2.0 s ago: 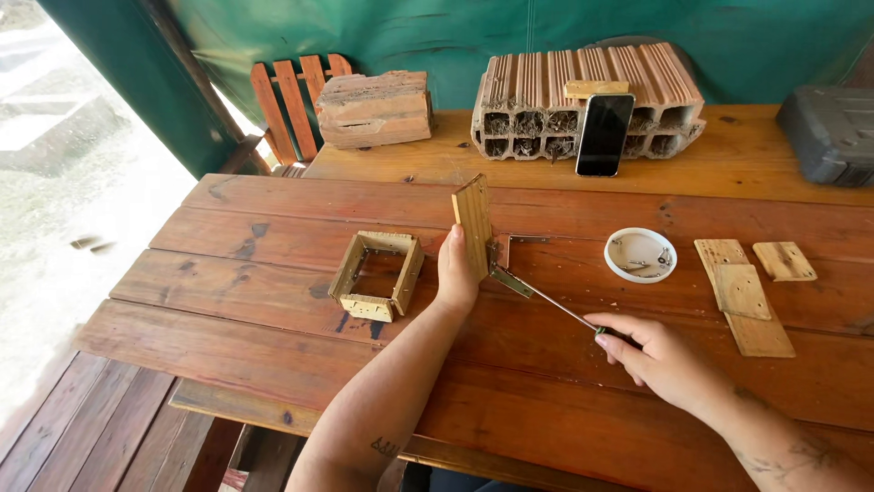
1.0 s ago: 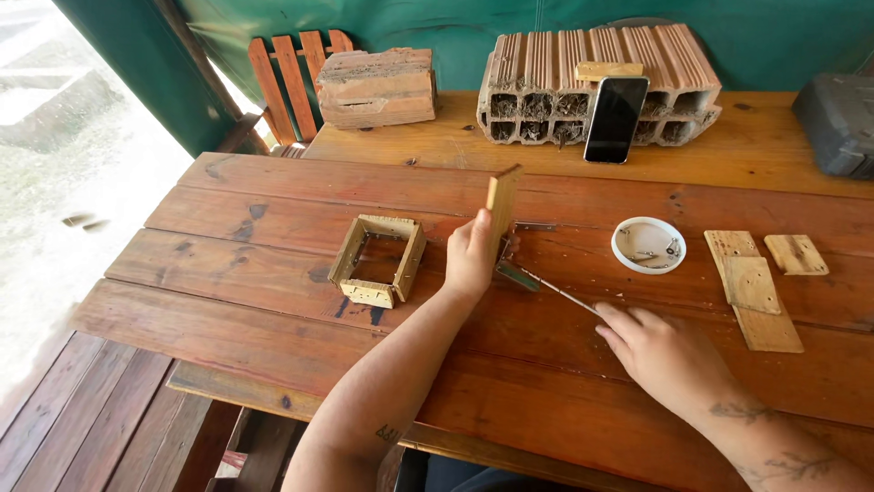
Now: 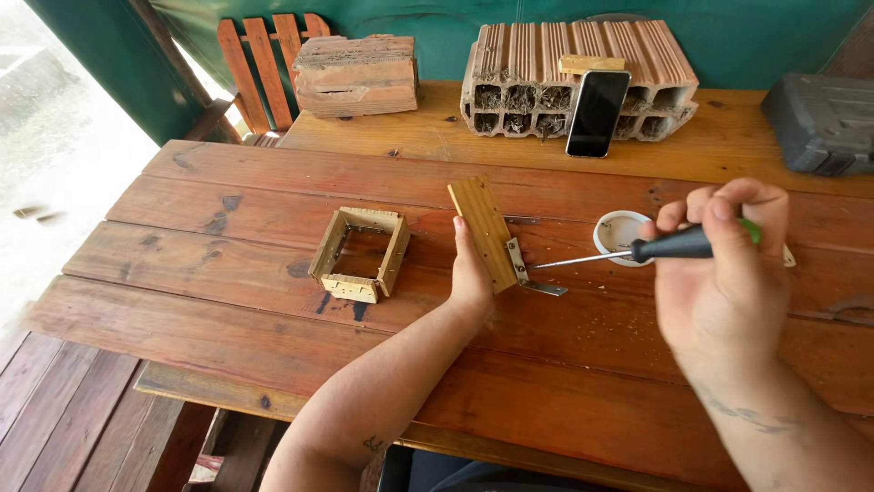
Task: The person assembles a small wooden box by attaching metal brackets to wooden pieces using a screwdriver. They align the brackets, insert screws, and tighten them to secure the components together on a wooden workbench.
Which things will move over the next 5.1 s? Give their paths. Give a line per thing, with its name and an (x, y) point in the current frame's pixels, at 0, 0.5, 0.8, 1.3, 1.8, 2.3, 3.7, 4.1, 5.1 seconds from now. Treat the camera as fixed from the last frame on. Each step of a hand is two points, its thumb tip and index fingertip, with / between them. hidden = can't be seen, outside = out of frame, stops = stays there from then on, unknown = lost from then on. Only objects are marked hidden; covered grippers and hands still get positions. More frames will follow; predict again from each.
wooden board with metal bracket: (486, 234) (506, 248) (495, 246) (506, 249) (499, 247) (512, 251) (495, 243) (491, 242) (501, 246)
green and black screwdriver: (642, 250) (608, 240) (614, 251) (604, 236) (605, 258) (620, 238) (602, 264) (617, 281) (623, 223)
left hand: (458, 220)/(496, 225) (477, 226)/(538, 249) (461, 227)/(516, 242) (472, 230)/(528, 248) (464, 231)/(524, 245) (484, 234)/(541, 250) (463, 229)/(519, 241) (459, 227)/(517, 240) (467, 229)/(527, 244)
right hand: (703, 209)/(714, 206) (673, 217)/(646, 206) (702, 190)/(649, 214) (683, 190)/(637, 182) (680, 217)/(642, 237) (720, 182)/(667, 187) (669, 242)/(626, 234) (675, 265)/(630, 290) (691, 190)/(669, 178)

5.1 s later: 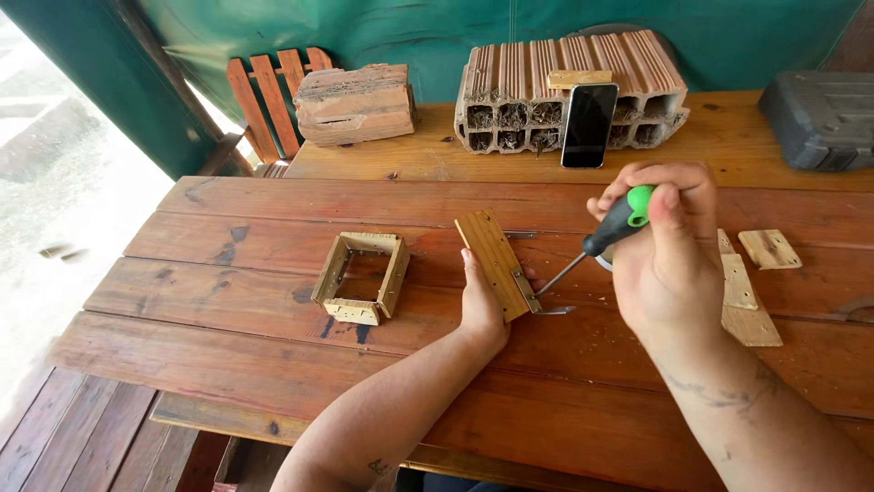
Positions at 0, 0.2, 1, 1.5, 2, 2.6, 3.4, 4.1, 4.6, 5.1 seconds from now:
wooden board with metal bracket: (496, 264) (493, 263) (494, 263) (491, 262) (503, 254) (487, 250) (479, 249) (475, 249) (481, 235) (478, 236)
green and black screwdriver: (595, 243) (599, 277) (608, 258) (604, 248) (636, 234) (619, 262) (604, 235) (596, 246) (658, 258) (610, 281)
left hand: (462, 250)/(521, 261) (457, 249)/(510, 257) (457, 249)/(518, 260) (456, 247)/(515, 259) (538, 276)/(527, 256) (519, 265)/(509, 257) (512, 264)/(505, 252) (505, 257)/(494, 247) (511, 259)/(504, 243) (514, 260)/(506, 248)
right hand: (655, 210)/(638, 197) (668, 222)/(638, 233) (677, 226)/(657, 224) (664, 219)/(654, 214) (730, 178)/(704, 177) (680, 253)/(669, 229) (698, 190)/(676, 193) (683, 196)/(643, 205) (550, 263)/(567, 262) (534, 284)/(526, 268)

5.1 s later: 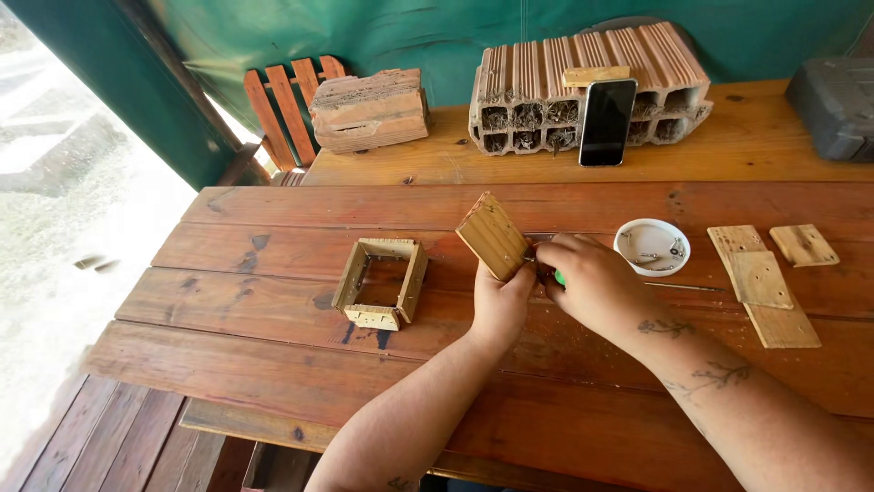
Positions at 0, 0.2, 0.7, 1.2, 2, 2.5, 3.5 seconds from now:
wooden board with metal bracket: (496, 241) (497, 240) (502, 243) (487, 239) (518, 244) (509, 238) (469, 231)
green and black screwdriver: (634, 283) (646, 290) (642, 289) (639, 280) (626, 271) (624, 266) (659, 279)
left hand: (533, 264)/(525, 252) (532, 264)/(522, 248) (537, 267)/(528, 251) (526, 268)/(514, 246) (539, 269)/(535, 250) (541, 267)/(532, 248) (511, 251)/(498, 233)
right hand: (554, 287)/(545, 271) (556, 290)/(552, 268) (559, 293)/(556, 275) (562, 288)/(549, 275) (547, 269)/(557, 273) (552, 268)/(550, 257) (573, 258)/(588, 247)

